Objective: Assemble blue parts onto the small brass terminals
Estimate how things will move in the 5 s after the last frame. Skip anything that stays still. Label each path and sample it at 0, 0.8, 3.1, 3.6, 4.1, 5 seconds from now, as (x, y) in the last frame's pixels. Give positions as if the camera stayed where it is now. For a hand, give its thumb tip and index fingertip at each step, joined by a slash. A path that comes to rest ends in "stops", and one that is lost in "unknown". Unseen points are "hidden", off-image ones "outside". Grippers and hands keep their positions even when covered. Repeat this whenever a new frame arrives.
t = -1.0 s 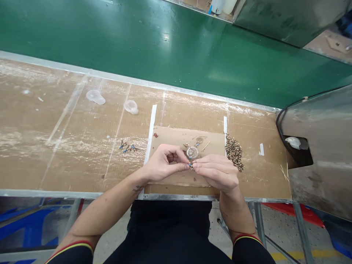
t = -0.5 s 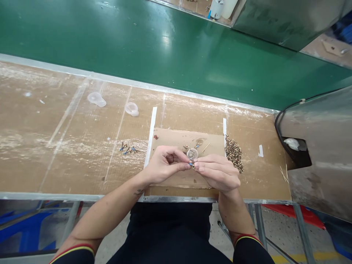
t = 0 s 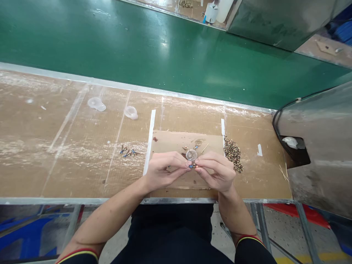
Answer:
right hand: (195, 167)/(193, 166) (193, 167)/(192, 168) (232, 210)/(226, 216) (238, 220)/(228, 222) (242, 220)/(234, 222) (195, 149)/(193, 154)

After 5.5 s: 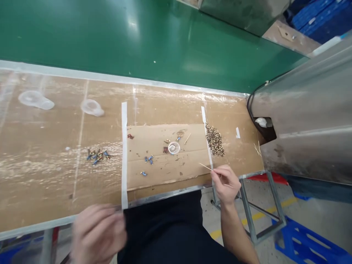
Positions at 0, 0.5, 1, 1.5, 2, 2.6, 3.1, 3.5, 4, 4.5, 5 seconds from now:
wooden toothpick: (206, 167) (205, 172) (195, 177) (200, 175) (201, 173) (199, 174) (197, 174) (196, 174) (196, 175) (195, 174) (191, 177)
left hand: (122, 205)/(115, 212) (183, 188)/(186, 191) (179, 178)/(170, 192) (179, 213)/(169, 227) (175, 203)/(168, 216) (177, 200)/(170, 213) stops
right hand: (212, 170)/(212, 171) (209, 178)/(209, 182) (200, 181)/(199, 187) (207, 181)/(202, 179) (208, 181)/(200, 175) (205, 181)/(199, 176) (203, 182)/(197, 178) (202, 182)/(196, 178) (201, 183)/(194, 177) (200, 184)/(193, 178) (198, 184)/(190, 178)

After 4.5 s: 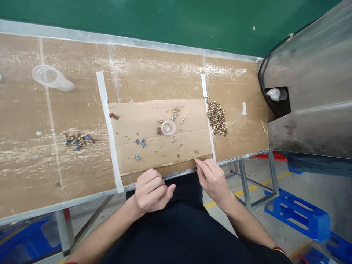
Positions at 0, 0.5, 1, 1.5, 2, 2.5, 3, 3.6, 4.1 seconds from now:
wooden toothpick: (194, 156) (190, 159) (189, 159) (189, 158) (188, 157) (186, 158) (185, 158) (185, 161) (187, 166)
right hand: (200, 166)/(192, 160) (197, 166)/(189, 160) (196, 165)/(190, 160) (193, 165)/(188, 161) (193, 164)/(186, 162) (191, 163)/(185, 162) (189, 163)/(183, 162) (189, 167)/(184, 165) (194, 172)/(188, 170)

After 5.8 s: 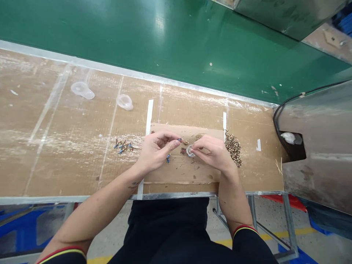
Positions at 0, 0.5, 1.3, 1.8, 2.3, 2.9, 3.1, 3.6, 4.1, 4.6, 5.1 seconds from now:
wooden toothpick: (192, 150) (201, 146) (208, 156) (204, 155) (203, 156) (195, 150) (194, 150) (206, 155) (194, 151) hidden hidden
small blue part: (180, 140) (185, 147) (193, 154) (193, 155) (193, 155) (191, 154) (190, 153) (192, 154) (177, 139) (176, 141) (182, 142)
left hand: (183, 141)/(180, 141) (187, 148)/(183, 150) (192, 156)/(191, 159) (193, 156)/(192, 159) (192, 157)/(192, 160) (190, 157)/(190, 159) (190, 156)/(188, 152) (191, 156)/(191, 156) (178, 142)/(177, 143) (178, 144)/(174, 142) (186, 147)/(178, 142)
right hand: (191, 149)/(192, 153) (203, 145)/(207, 149) (214, 151)/(222, 156) (209, 152)/(217, 157) (206, 152)/(215, 157) (198, 148)/(200, 152) (195, 148)/(198, 152) (212, 153)/(220, 157) (195, 150)/(199, 152) (231, 139)/(229, 139) (226, 130)/(221, 128)

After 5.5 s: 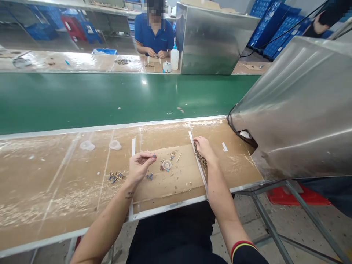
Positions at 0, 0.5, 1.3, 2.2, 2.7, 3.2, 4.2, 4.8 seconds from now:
small blue part: (155, 156) (156, 159) (160, 168) (158, 168) (149, 167) hidden hidden hidden
small brass terminal: hidden (182, 145) (160, 163) (158, 166) (152, 166) hidden hidden hidden
left hand: (156, 158)/(152, 158) (158, 160)/(156, 160) (160, 170)/(159, 168) (159, 170)/(158, 168) (148, 169)/(148, 169) (118, 177)/(119, 176) (142, 172)/(143, 175) (158, 165)/(159, 165)
right hand: (195, 141)/(191, 142) (186, 142)/(180, 144) (164, 162)/(164, 160) (161, 167)/(160, 168) (175, 159)/(172, 149) (181, 148)/(178, 146) (164, 163)/(165, 166) (173, 151)/(175, 154)

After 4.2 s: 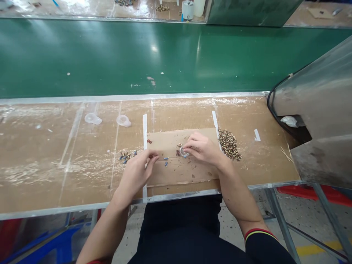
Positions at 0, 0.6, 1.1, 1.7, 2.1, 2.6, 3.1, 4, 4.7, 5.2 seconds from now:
wooden toothpick: hidden (194, 141) (188, 152) (185, 153) (194, 147) hidden hidden hidden hidden hidden
small blue part: hidden (177, 150) (180, 155) (180, 155) (177, 154) (173, 153) (172, 151) (179, 156) stops
left hand: (156, 156)/(157, 159) (177, 151)/(177, 151) (180, 155)/(179, 151) (181, 156)/(179, 152) (179, 155)/(176, 153) (175, 154)/(172, 154) (173, 152)/(171, 152) (179, 159)/(178, 157) (179, 159)/(178, 162) (179, 160)/(178, 163)
right hand: (183, 149)/(183, 151) (200, 137)/(202, 141) (194, 148)/(193, 149) (190, 151)/(189, 151) (198, 143)/(198, 145) (224, 123)/(222, 124) (220, 129)/(220, 130) (182, 157)/(181, 158) (183, 157)/(181, 159) (182, 158)/(178, 159)

